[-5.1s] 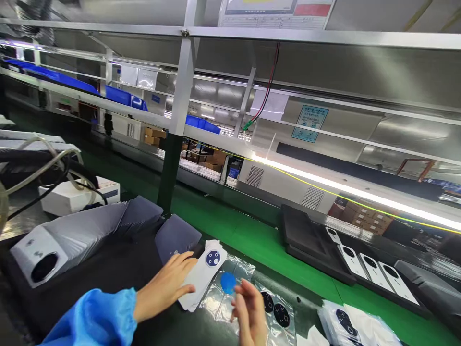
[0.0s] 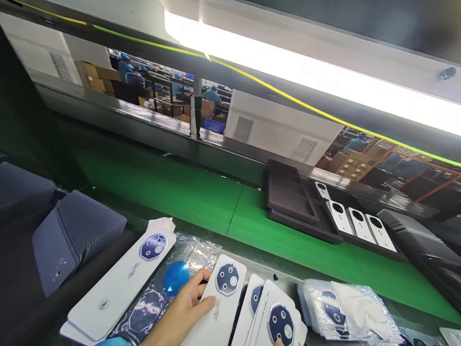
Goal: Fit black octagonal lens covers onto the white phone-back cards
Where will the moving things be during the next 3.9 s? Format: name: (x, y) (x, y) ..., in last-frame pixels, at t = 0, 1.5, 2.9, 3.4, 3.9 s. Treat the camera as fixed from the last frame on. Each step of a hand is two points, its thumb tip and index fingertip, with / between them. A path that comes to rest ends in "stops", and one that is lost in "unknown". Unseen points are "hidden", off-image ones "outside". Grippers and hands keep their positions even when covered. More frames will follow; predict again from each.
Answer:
white phone-back card with blue camera octagon: (218, 305) (217, 316) outside outside outside
left hand: (227, 294)/(216, 286) (228, 296)/(218, 285) outside/(170, 306) outside outside

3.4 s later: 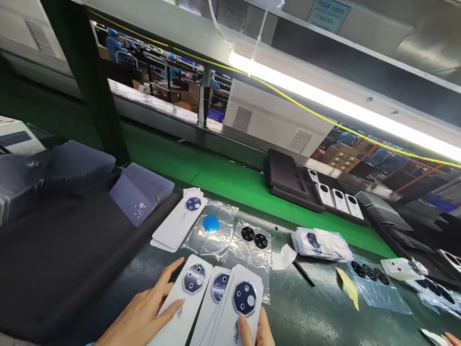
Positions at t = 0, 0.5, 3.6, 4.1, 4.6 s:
white phone-back card with blue camera octagon: (184, 303) (185, 299) (209, 292) stops
white phone-back card with blue camera octagon: (243, 286) (219, 313) (261, 299) stops
white phone-back card with blue camera octagon: (276, 299) (270, 319) outside outside (280, 301)
left hand: (183, 292)/(182, 258) (189, 343)/(208, 319) outside outside (280, 297)/(270, 269)

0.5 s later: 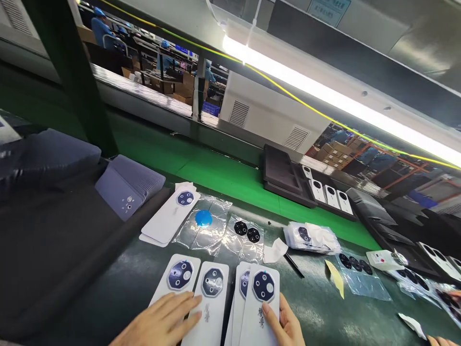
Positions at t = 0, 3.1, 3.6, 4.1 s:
white phone-back card with blue camera octagon: (173, 293) (199, 285) stops
white phone-back card with blue camera octagon: (207, 306) (250, 291) stops
white phone-back card with blue camera octagon: (260, 309) (298, 336) (305, 342) (270, 293)
left hand: (179, 335)/(198, 311) outside outside (270, 289)/(262, 262)
right hand: (265, 302)/(257, 290) (304, 329)/(292, 325) (314, 327)/(304, 314) (283, 288)/(271, 283)

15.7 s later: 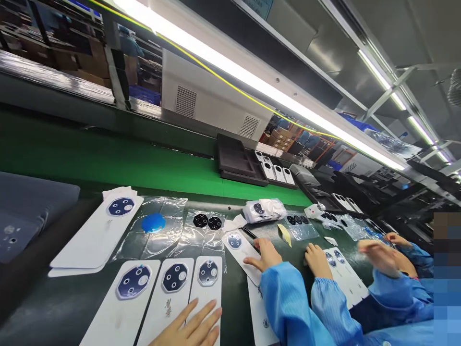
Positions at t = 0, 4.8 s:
left hand: outside/(217, 327) (278, 306)/(265, 325)

